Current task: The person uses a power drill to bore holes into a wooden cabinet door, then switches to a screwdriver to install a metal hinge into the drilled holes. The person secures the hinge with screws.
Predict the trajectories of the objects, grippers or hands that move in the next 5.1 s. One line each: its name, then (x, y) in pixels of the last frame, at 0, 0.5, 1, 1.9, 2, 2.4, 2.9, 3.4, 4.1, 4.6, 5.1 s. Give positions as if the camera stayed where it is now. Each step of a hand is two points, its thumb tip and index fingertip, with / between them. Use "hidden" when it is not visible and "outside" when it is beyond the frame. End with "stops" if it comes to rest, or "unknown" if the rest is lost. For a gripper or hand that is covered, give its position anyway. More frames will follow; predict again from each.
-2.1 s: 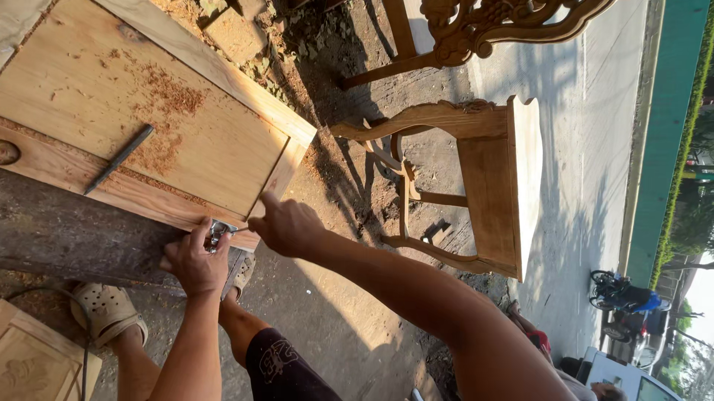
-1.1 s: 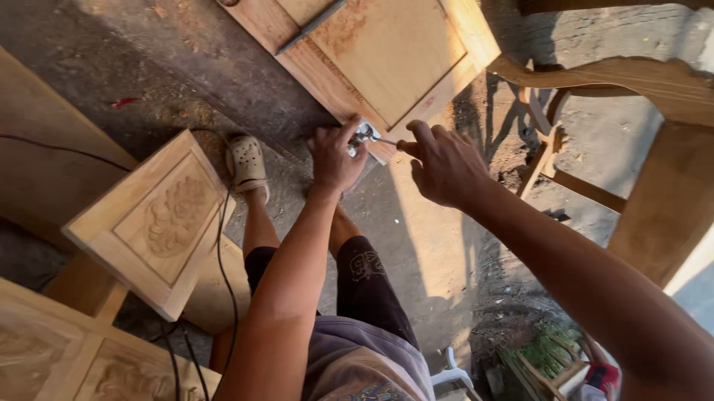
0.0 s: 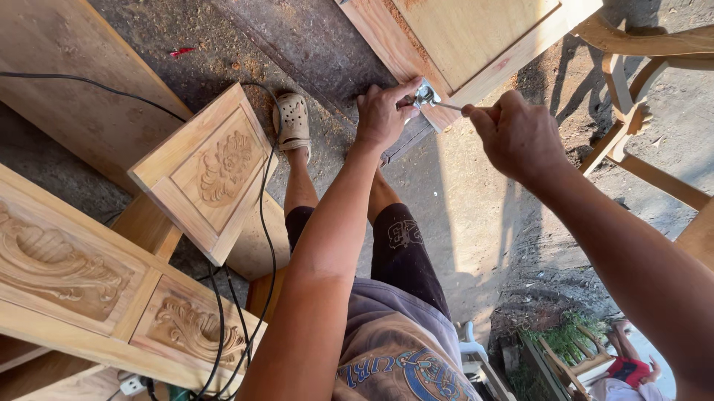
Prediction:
screwdriver: (466, 110) (459, 121) (455, 123) (452, 129) (463, 124) (454, 125) (458, 121) (463, 120) (451, 118) (456, 127) (453, 134)
left hand: (422, 110)/(423, 76) (422, 109)/(424, 76) (422, 112)/(425, 80) (421, 114)/(425, 82) (422, 113)/(425, 81) (420, 115)/(425, 80) (424, 114)/(428, 82) (424, 113)/(428, 80) (420, 95)/(421, 64) outside outside
right hand: (473, 125)/(494, 136) (461, 139)/(468, 124) (467, 135)/(465, 121) (456, 144)/(461, 136) (467, 135)/(473, 133) (463, 143)/(473, 133) (470, 139)/(476, 126) (466, 130)/(480, 119) (455, 121)/(463, 122) (457, 129)/(465, 132) (455, 137)/(461, 143)

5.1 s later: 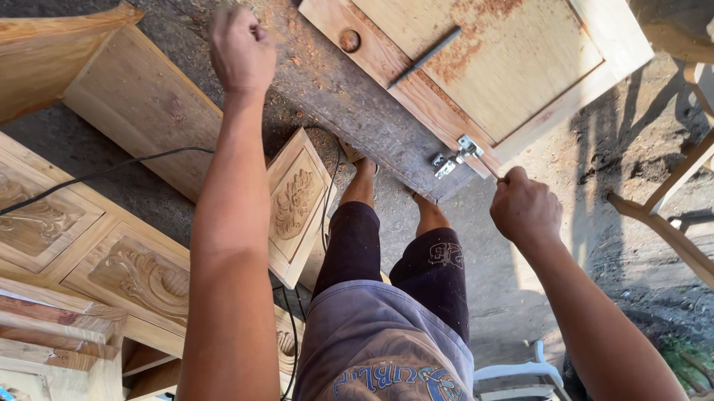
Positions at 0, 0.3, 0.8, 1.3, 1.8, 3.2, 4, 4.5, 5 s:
screwdriver: (499, 179) (496, 188) (513, 228) (500, 225) (484, 195) (486, 158) (509, 152) (500, 156) (490, 158)
small metal screw: hidden (335, 107) (463, 195) (454, 193) (457, 150) hidden hidden (466, 135) hidden
left hand: (259, 26)/(256, 27) (337, 109)/(339, 98) (455, 186)/(460, 189) (447, 186)/(452, 188) (457, 146)/(464, 147) (459, 153)/(457, 142) (486, 130)/(501, 133) (464, 140)/(465, 136) (477, 130)/(475, 130)
right hand: (500, 183)/(508, 186) (501, 198)/(501, 193) (529, 245)/(526, 232) (513, 241)/(510, 228) (484, 209)/(486, 201) (487, 162)/(496, 161) (502, 155)/(522, 161) (506, 161)/(522, 180) (496, 181)/(506, 164)

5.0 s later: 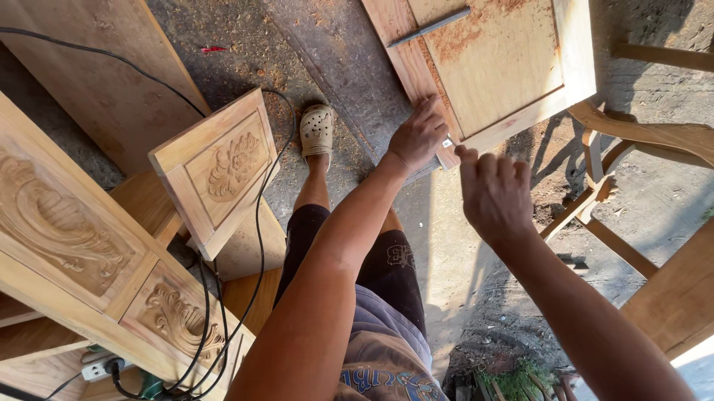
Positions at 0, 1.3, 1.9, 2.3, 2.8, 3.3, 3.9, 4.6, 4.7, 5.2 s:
left hand: (450, 124)/(447, 124) (434, 125)/(437, 125) (431, 121)/(441, 121) (418, 116)/(449, 115) (418, 138)/(447, 109) (417, 136)/(447, 110) (414, 134)/(448, 108) (402, 131)/(448, 108) (410, 134)/(448, 109) (417, 136)/(447, 109)
right hand: (462, 172)/(473, 158) (461, 160)/(474, 142) (460, 157)/(485, 144) (466, 152)/(475, 138) (470, 164)/(486, 175) (482, 151)/(486, 137) (481, 160)/(491, 162) (479, 163)/(492, 166) (480, 150)/(485, 134) (480, 158)/(478, 147)

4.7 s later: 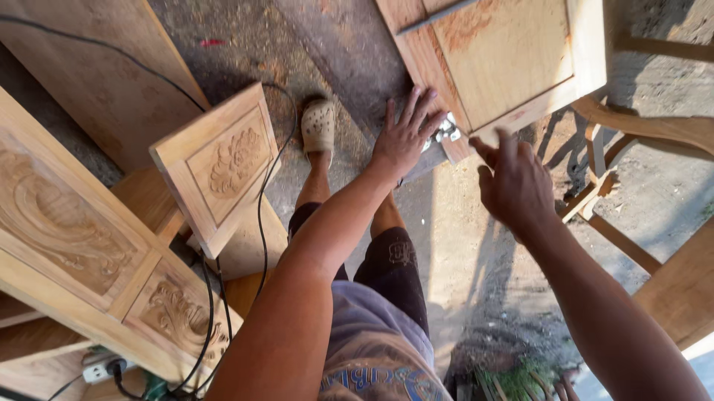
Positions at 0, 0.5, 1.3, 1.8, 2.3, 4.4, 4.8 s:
screwdriver: (472, 140) (469, 139) (470, 139) (473, 134) (476, 133) (466, 146) (458, 143)
right hand: (490, 142)/(495, 126) (488, 151)/(485, 139) (488, 150)/(500, 148) (488, 142)/(494, 142) (489, 140)/(503, 128) (464, 152)/(475, 151) (467, 163)/(468, 159)

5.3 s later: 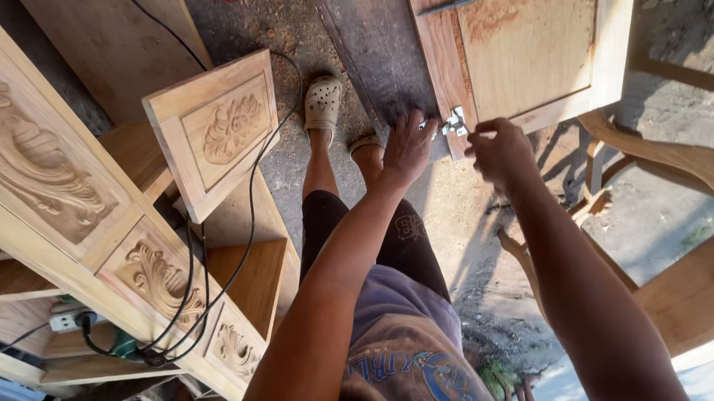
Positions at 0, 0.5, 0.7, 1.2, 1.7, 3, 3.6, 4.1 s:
screwdriver: (473, 135) (480, 164) (479, 166) (477, 156) (476, 151) (479, 137) (477, 131) (490, 160)
left hand: (429, 133)/(438, 116) (432, 138)/(431, 123) (430, 139)/(429, 125) (432, 140)/(429, 124) (444, 138)/(439, 124) (444, 135)/(442, 121) (442, 132)/(439, 120) (429, 127)/(414, 111)
right hand: (476, 139)/(478, 136) (492, 179)/(485, 171) (490, 180)/(483, 173) (484, 173)/(484, 165) (477, 166)/(480, 162) (485, 157)/(487, 142) (484, 138)/(478, 134) (491, 174)/(493, 170)

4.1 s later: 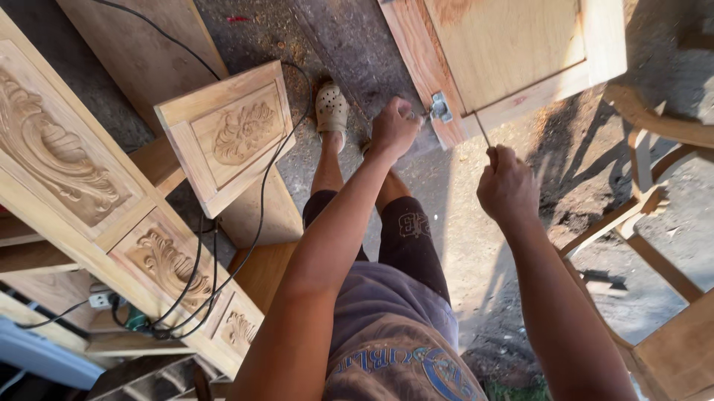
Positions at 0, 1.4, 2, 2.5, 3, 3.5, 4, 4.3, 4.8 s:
screwdriver: (490, 147) (479, 150) (479, 149) (528, 161) (526, 156) (546, 159) (493, 123) (468, 118) (444, 104)
wooden cabinet door with hinge holes: (508, 47) (508, 47) (508, 47) (508, 47) (508, 47) outside outside stops
left hand: (424, 117)/(409, 103) (421, 128)/(401, 93) (342, 86)/(338, 67) outside outside outside outside outside outside
right hand: (491, 162)/(494, 158) (483, 167)/(483, 162) (485, 166)/(482, 157) (499, 167)/(505, 169) (494, 146)/(497, 159) (520, 151)/(529, 154) (473, 133)/(482, 134) (446, 125)/(458, 127) (422, 114)/(435, 111)

